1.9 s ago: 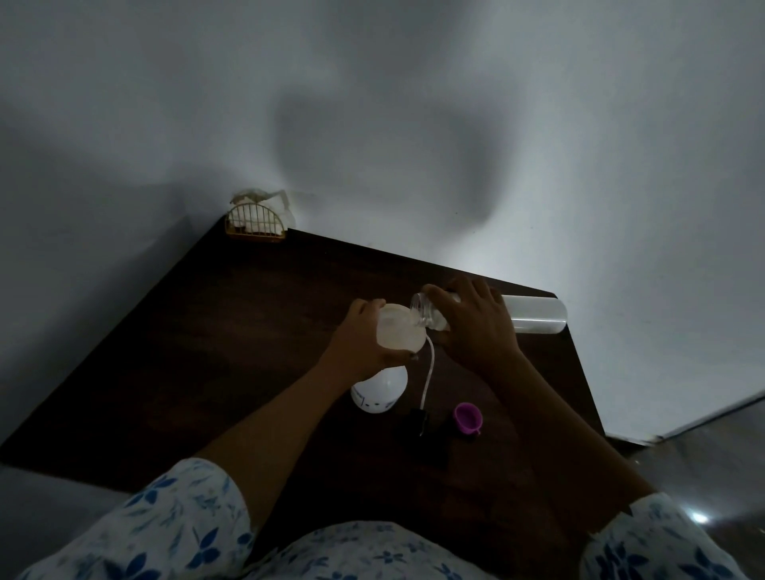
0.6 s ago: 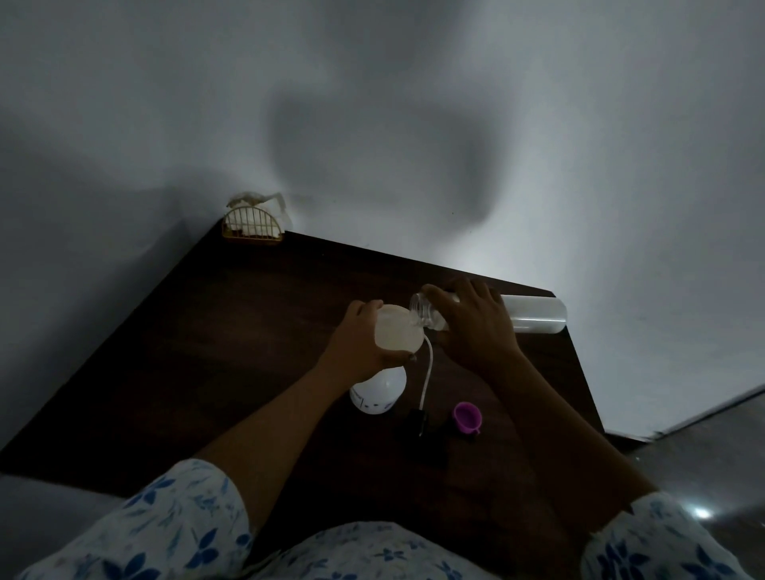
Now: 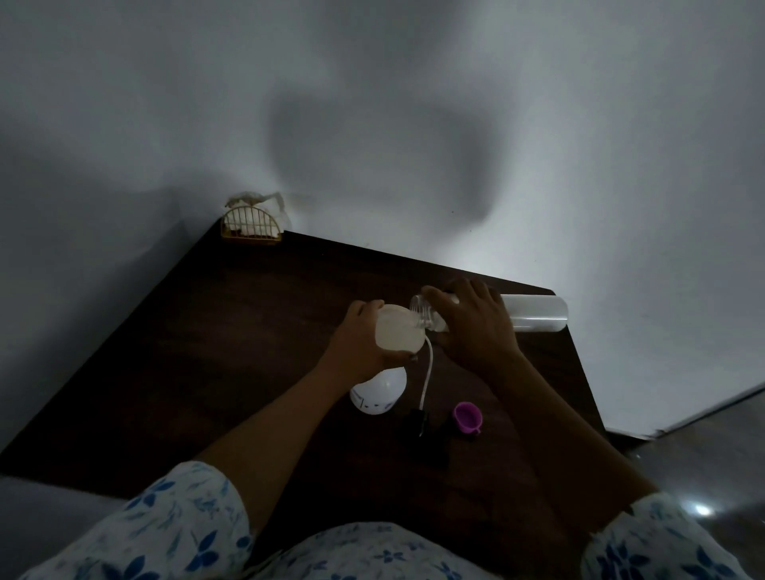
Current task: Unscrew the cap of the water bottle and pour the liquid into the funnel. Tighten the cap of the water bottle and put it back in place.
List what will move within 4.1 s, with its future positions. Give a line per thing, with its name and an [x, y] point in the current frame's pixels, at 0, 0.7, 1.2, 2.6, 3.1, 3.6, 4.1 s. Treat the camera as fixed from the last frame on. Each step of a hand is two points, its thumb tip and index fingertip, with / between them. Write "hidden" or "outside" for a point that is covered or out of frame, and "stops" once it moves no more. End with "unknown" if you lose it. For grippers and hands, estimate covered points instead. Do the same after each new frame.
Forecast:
clear water bottle: [502, 312] [500, 314] [499, 313] [461, 358] [492, 362] [490, 367] [475, 391]
left hand: [415, 354]/[382, 296] [412, 352]/[379, 293] [412, 351]/[380, 294] [417, 352]/[377, 286] [494, 380]/[467, 312] [512, 383]/[491, 335] [496, 407]/[476, 358]
right hand: [433, 337]/[428, 290] [432, 341]/[426, 293] [433, 341]/[425, 294] [426, 348]/[452, 304] [466, 331]/[495, 303] [497, 367]/[498, 354] [458, 422]/[452, 416]

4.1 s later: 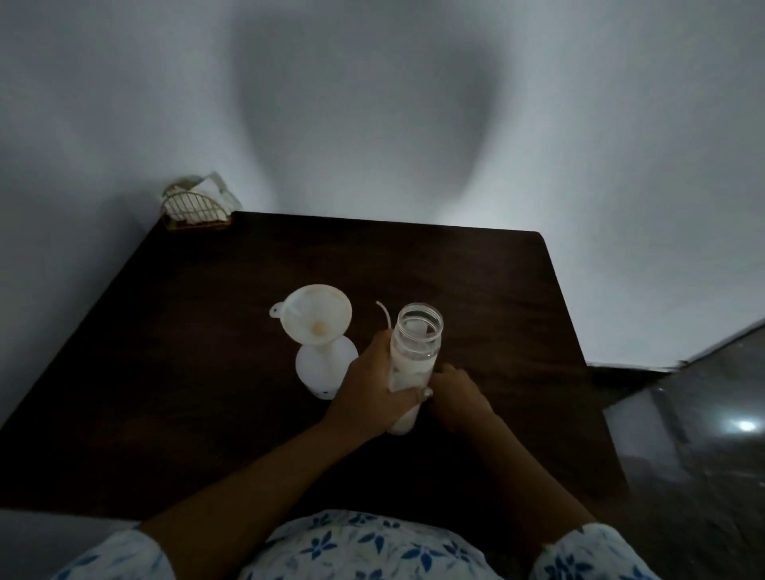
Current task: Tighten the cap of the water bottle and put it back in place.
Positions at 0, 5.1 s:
right hand: [422, 395]/[418, 388] [410, 326]/[442, 264]

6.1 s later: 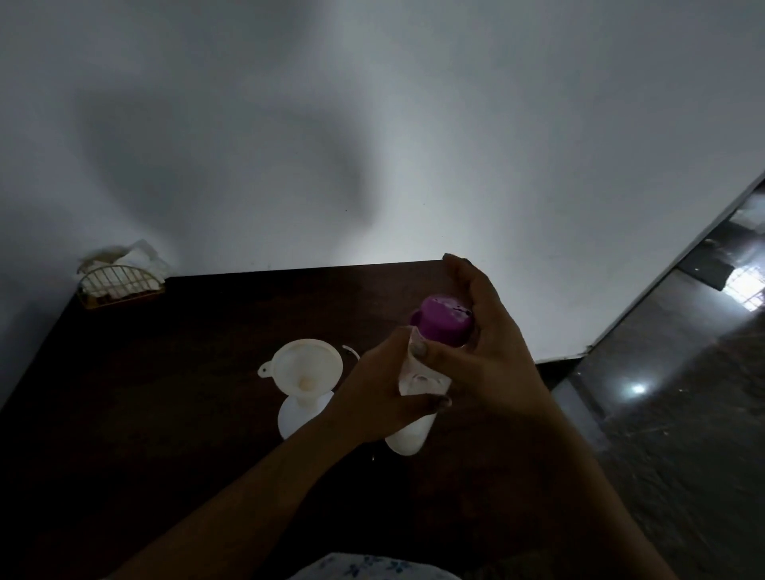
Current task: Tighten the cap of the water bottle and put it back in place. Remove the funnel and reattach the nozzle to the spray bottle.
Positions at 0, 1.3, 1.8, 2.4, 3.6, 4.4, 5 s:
clear water bottle: [422, 385] [416, 323] [277, 264] [192, 266] [204, 254] stops
purple bottle cap: [443, 321] [432, 274] [241, 209] [167, 225] [185, 212] stops
white plastic funnel: [305, 368] [305, 368] [305, 368] [305, 368] [305, 368] [294, 367] [335, 353]
left hand: [459, 399]/[437, 342] [450, 336]/[438, 295] [280, 249]/[265, 222] [199, 260]/[179, 244] [209, 278]/[148, 256] [308, 427]/[283, 361] [322, 405]/[316, 378]
right hand: [404, 344]/[445, 256] [414, 262]/[429, 263] [214, 223]/[228, 164] [176, 267]/[158, 213] [204, 269]/[199, 192] [279, 412]/[272, 326] [316, 376]/[322, 315]

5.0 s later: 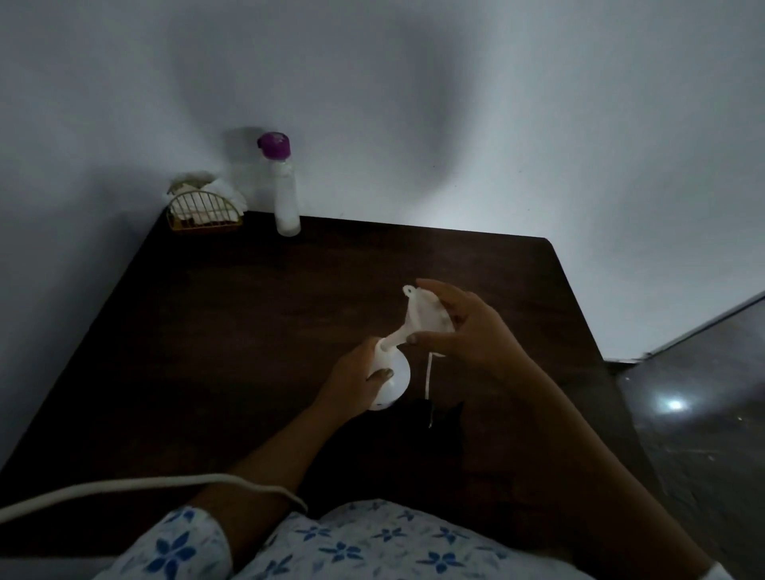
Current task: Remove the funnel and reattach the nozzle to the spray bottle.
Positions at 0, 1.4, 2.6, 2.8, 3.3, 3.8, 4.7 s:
white plastic funnel: [424, 318] [419, 327] [343, 244] [347, 237] [344, 226] [328, 226] [328, 226]
left hand: [392, 365]/[388, 337] [392, 368]/[387, 340] [320, 241]/[323, 241] [327, 239]/[327, 234] [328, 234]/[308, 222] [354, 288]/[348, 268] [367, 391]/[364, 352]
right hand: [405, 338]/[415, 276] [405, 358]/[404, 281] [344, 265]/[348, 214] [353, 258]/[353, 210] [347, 259]/[362, 210] [396, 296]/[404, 266] [423, 374]/[446, 365]

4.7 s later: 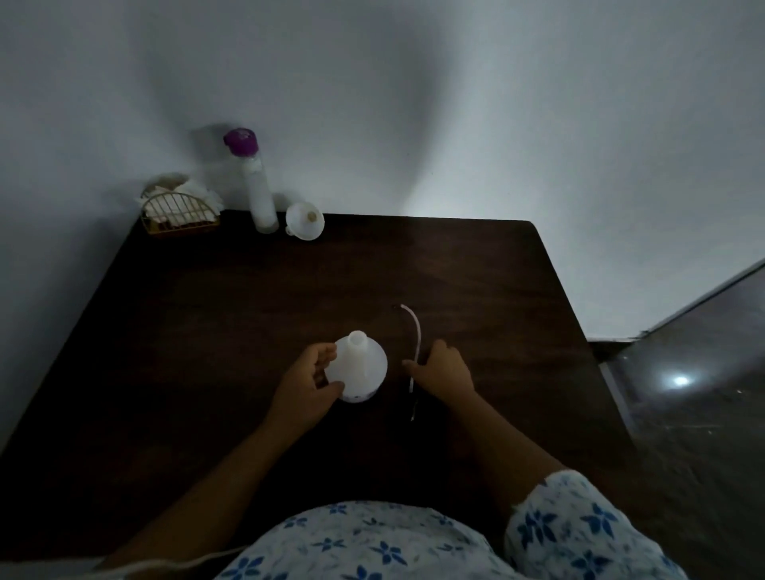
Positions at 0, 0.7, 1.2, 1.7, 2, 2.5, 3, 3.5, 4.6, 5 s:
black spray nozzle with tube: [414, 407] [412, 408] [420, 405] [451, 446] [455, 430] [451, 408] [463, 399] [415, 367] [361, 328] [361, 338]
left hand: [341, 385]/[338, 346] [346, 391]/[343, 355] [365, 359]/[354, 327] [359, 350]/[350, 322] [360, 349]/[359, 326] [360, 349]/[346, 316] [360, 346]/[355, 319] [360, 350]/[360, 323] [364, 350]/[359, 326] [356, 351]/[363, 330]
right hand: [402, 365]/[426, 355] [401, 439]/[396, 400] [416, 448]/[400, 405] [455, 527]/[428, 465] [467, 501]/[436, 449] [468, 485]/[436, 437] [484, 479]/[451, 432] [433, 426]/[397, 398] [347, 330]/[353, 331] [365, 361]/[353, 320]

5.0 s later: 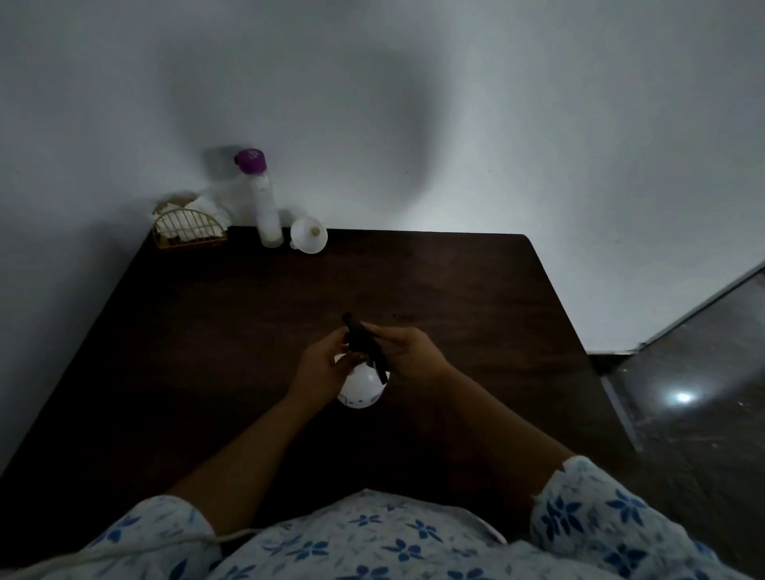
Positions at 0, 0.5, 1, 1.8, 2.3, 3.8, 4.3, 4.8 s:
right hand: [369, 361]/[358, 322] [366, 348]/[354, 331] [363, 348]/[355, 332] [362, 351]/[353, 332] [364, 354]/[355, 335] [349, 364]/[362, 335] [361, 360]/[356, 334] [361, 357]/[358, 334]

